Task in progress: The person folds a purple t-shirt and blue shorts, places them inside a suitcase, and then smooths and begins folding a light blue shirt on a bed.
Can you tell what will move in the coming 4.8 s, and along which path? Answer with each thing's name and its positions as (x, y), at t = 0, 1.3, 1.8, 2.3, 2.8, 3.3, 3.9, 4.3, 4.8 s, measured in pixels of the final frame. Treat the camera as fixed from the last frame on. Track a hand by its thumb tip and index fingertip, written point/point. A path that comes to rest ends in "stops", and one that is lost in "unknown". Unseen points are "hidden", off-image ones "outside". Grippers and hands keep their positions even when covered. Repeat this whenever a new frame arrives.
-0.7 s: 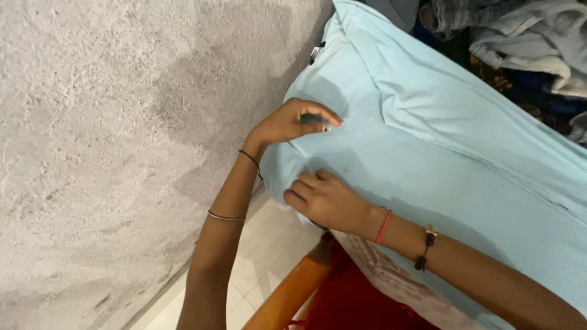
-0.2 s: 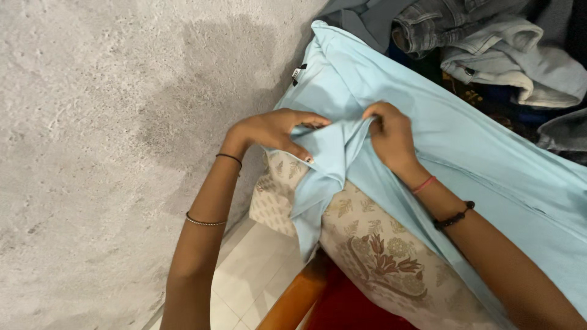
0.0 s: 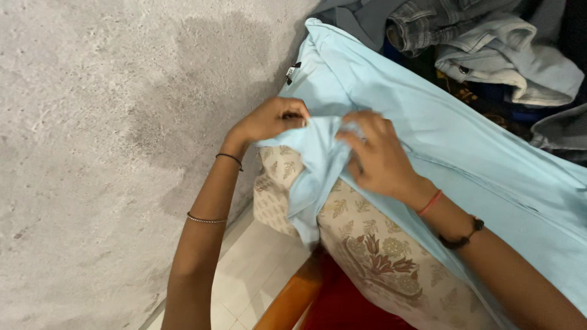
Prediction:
light blue long-sleeved shirt: (449, 170) (454, 151) (460, 146) (461, 149) (472, 157) (474, 168) (458, 157) (459, 155) (464, 154)
left hand: (305, 126)/(308, 121) (287, 124)/(288, 108) (283, 109)/(276, 107) (267, 79)/(261, 84) (344, 111)/(353, 105) (398, 126)/(398, 125) (413, 126)/(417, 117) (540, 262)/(565, 239) (576, 281)/outside
right hand: (357, 160)/(338, 142) (367, 93)/(375, 76) (377, 68)/(384, 53) (380, 67)/(387, 49) (384, 104)/(392, 73) (452, 193)/(447, 179) (583, 229)/(578, 213) outside outside

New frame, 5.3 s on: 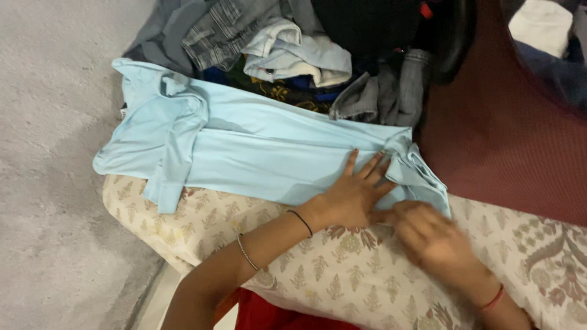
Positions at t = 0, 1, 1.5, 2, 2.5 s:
light blue long-sleeved shirt: (268, 142) (278, 153) (268, 154) (280, 152) (271, 155)
left hand: (391, 220)/(395, 180) (255, 164)/(251, 146) (181, 154)/(175, 153) (177, 150)/(196, 147) (147, 133)/(151, 129)
right hand: (403, 229)/(401, 216) (339, 216)/(329, 184) (280, 198)/(274, 167) (260, 184)/(234, 168) (352, 176)/(331, 172)

